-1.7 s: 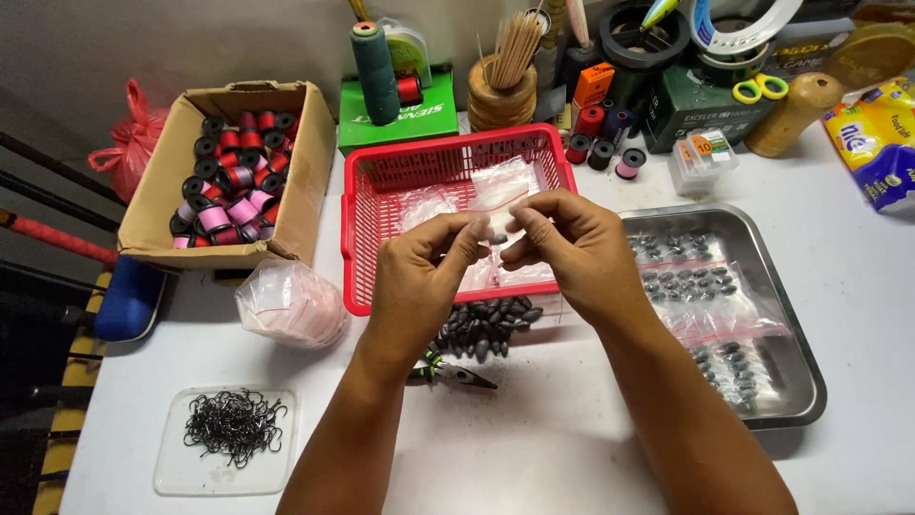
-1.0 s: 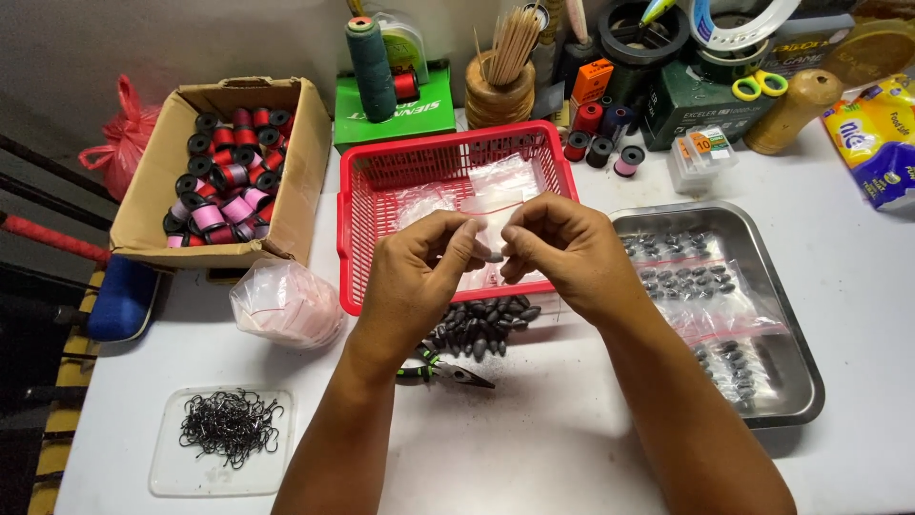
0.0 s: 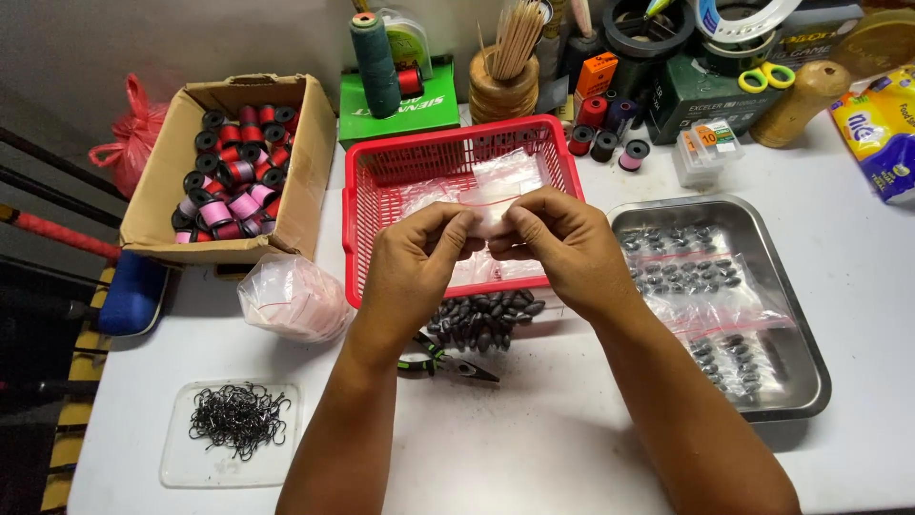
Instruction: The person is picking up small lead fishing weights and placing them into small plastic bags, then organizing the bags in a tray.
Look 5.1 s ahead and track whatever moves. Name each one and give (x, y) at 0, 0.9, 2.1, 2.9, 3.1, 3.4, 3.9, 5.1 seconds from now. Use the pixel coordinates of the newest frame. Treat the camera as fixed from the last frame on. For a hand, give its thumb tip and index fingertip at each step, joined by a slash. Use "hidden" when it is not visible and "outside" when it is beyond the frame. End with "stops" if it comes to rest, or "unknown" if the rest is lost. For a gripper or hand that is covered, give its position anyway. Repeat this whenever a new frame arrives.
small clear zip bag with one lead weight: (490, 223) (491, 230) (494, 246) (495, 248) (502, 246) (498, 246) (500, 250) (514, 251)
left hand: (471, 211)/(489, 218) (475, 216)/(488, 220) (486, 237)/(496, 236) (486, 234)/(493, 233) (495, 227)/(499, 225) (499, 231)/(491, 228) (493, 233)/(487, 235) (492, 223)/(490, 228)
right hand: (512, 211)/(501, 220) (510, 212)/(492, 213) (501, 237)/(497, 228) (501, 236)/(499, 230) (503, 236)/(499, 230) (502, 232)/(498, 225) (509, 234)/(498, 228) (498, 228)/(493, 221)

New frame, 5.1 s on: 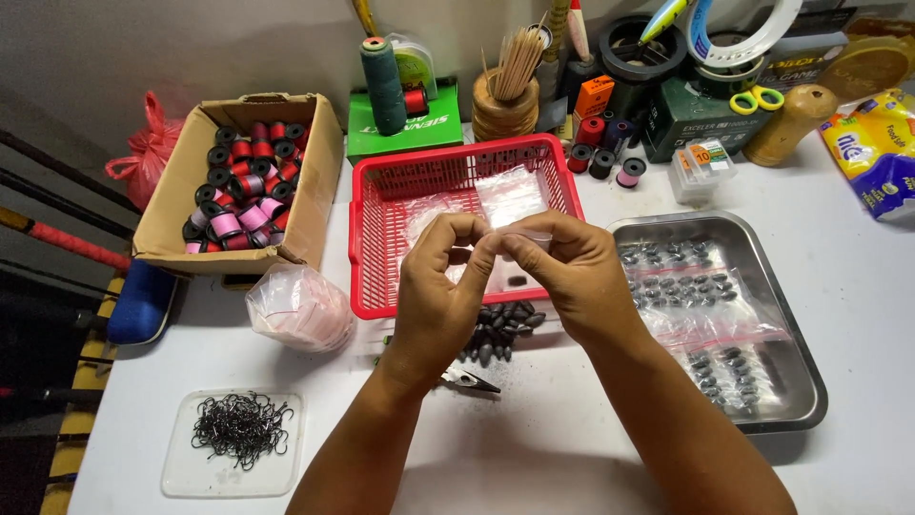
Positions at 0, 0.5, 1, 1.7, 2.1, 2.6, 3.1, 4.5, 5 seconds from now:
small clear zip bag with one lead weight: (516, 260) (509, 261) (514, 257) (516, 258) (524, 251) (533, 259) (536, 257) (501, 326) (525, 326)
left hand: (495, 233)/(493, 239) (487, 236)/(485, 243) (503, 243)/(494, 247) (495, 246)/(491, 235) (528, 271)/(526, 257) (535, 273)/(532, 265) (524, 275)/(520, 266) (522, 346)/(520, 331) (507, 403)/(512, 381)
right hand: (501, 239)/(496, 233) (505, 244)/(497, 237) (507, 249)/(500, 242) (527, 240)/(516, 235) (547, 227)/(535, 224) (536, 247)/(528, 237) (539, 244)/(533, 247) (508, 340)/(506, 331) (536, 320)/(530, 326)

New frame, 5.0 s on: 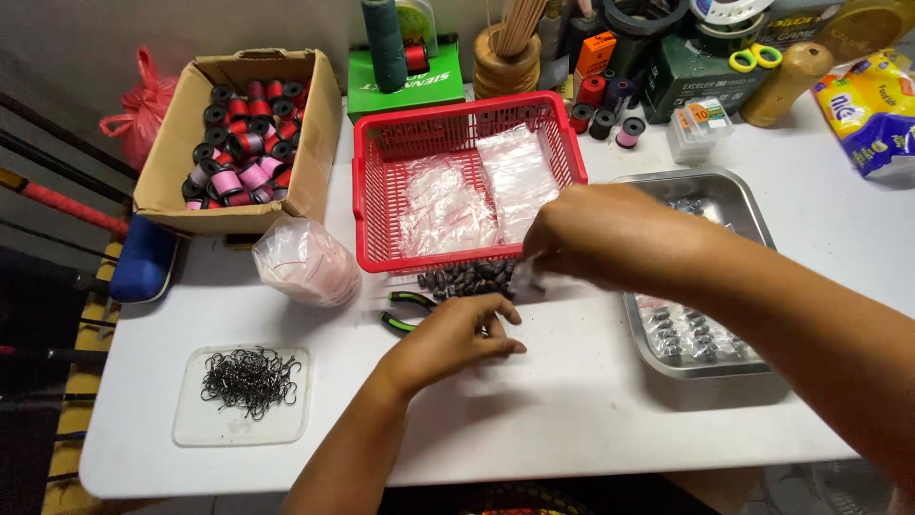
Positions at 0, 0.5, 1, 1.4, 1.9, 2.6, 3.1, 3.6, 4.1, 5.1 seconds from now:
small clear zip bag with one lead weight: (532, 272) (566, 208) (595, 198) (587, 262) (594, 271) (609, 280) (640, 262) (659, 268) (649, 293) (649, 294)
left hand: (512, 349)/(517, 330) (522, 355)/(517, 346) (520, 350)/(513, 343) (597, 299)/(589, 270) (617, 297)/(620, 282) (581, 319)/(579, 296) (575, 322)/(576, 304) (556, 350)/(556, 329) (528, 367)/(533, 350) (494, 353)/(501, 341)
right hand: (542, 266)/(536, 273) (568, 198)/(561, 196) (610, 195)/(606, 200) (608, 258)/(601, 264) (612, 273)/(610, 276) (630, 257)/(631, 265) (657, 249)/(643, 249) (664, 260)/(643, 261) (641, 303)/(643, 284) (643, 326)/(635, 284)

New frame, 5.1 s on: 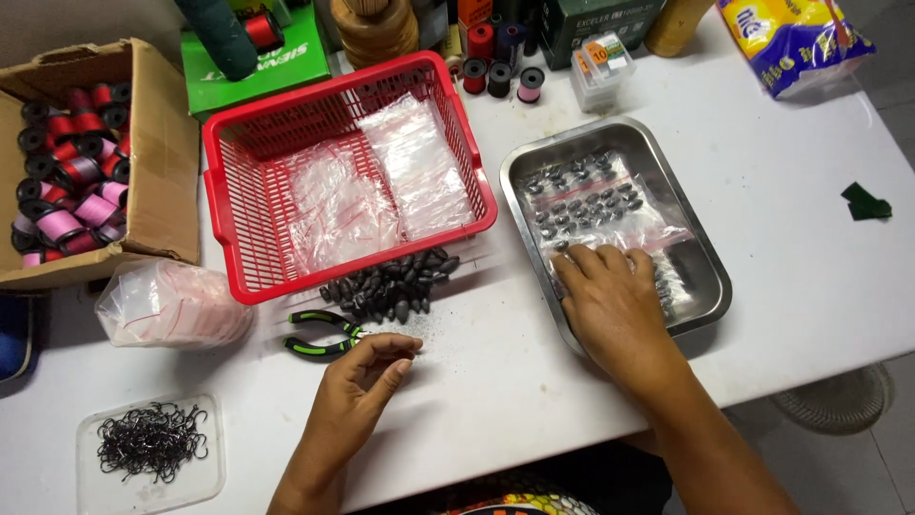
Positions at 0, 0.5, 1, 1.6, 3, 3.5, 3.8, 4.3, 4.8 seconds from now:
left hand: (406, 363)/(414, 346) (413, 358)/(421, 345) (412, 361)/(420, 347) (413, 363)/(420, 349) (412, 365)/(422, 351) (412, 365)/(422, 353) stops
right hand: (567, 296)/(554, 252) (567, 295)/(558, 249) (565, 289)/(554, 250) (567, 293)/(554, 248) (528, 403)/(520, 381) (529, 395)/(525, 370) (526, 398)/(523, 380) (444, 425)/(449, 399) (413, 425)/(425, 404)

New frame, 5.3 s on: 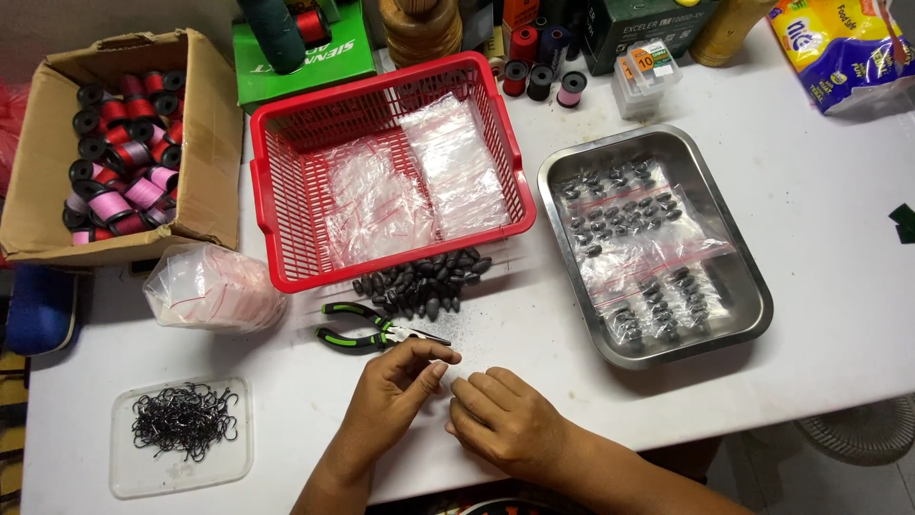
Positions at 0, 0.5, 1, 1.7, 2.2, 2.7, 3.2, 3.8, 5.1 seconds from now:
left hand: (443, 366)/(454, 358) (441, 366)/(451, 358) (443, 367)/(453, 359) (442, 367)/(452, 359) (443, 367)/(454, 359) (444, 367)/(454, 359) (446, 367)/(456, 359) (449, 370)/(459, 364) (417, 388)/(427, 351)

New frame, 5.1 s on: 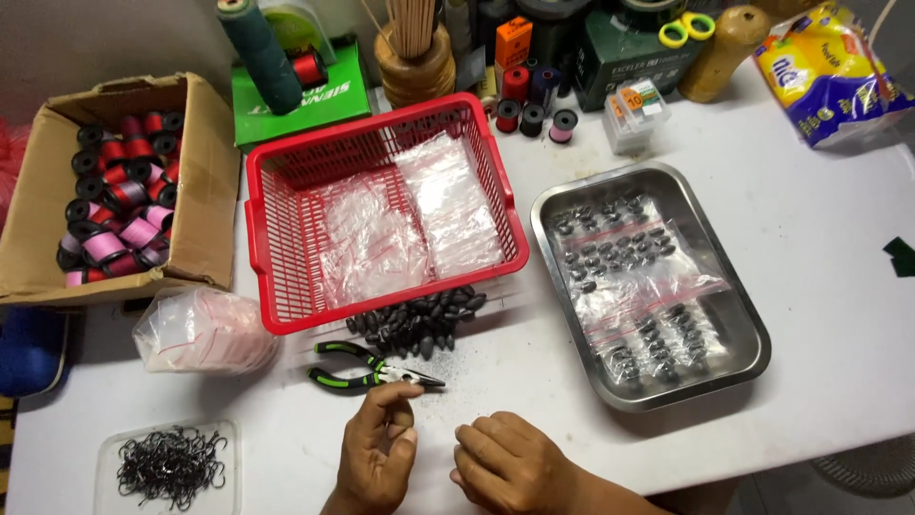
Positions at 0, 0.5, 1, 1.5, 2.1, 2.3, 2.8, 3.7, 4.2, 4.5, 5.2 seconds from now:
left hand: (410, 433)/(421, 392) (412, 442)/(420, 397) (409, 440)/(419, 390) (401, 442)/(413, 398) (402, 443)/(410, 402) (405, 449)/(414, 406) (348, 397)/(348, 372) (338, 326)/(342, 301) (266, 340)/(281, 309) (360, 395)/(346, 334) (340, 397)/(349, 341)
right hand: (450, 473)/(461, 454) (448, 478)/(459, 452) (446, 484)/(459, 463) (453, 472)/(462, 455) (449, 477)/(460, 455) (445, 476)/(458, 457) (478, 354)/(476, 334) (470, 300)/(475, 283) (551, 266)/(547, 258) (558, 265)/(553, 259) (625, 276)/(615, 267)

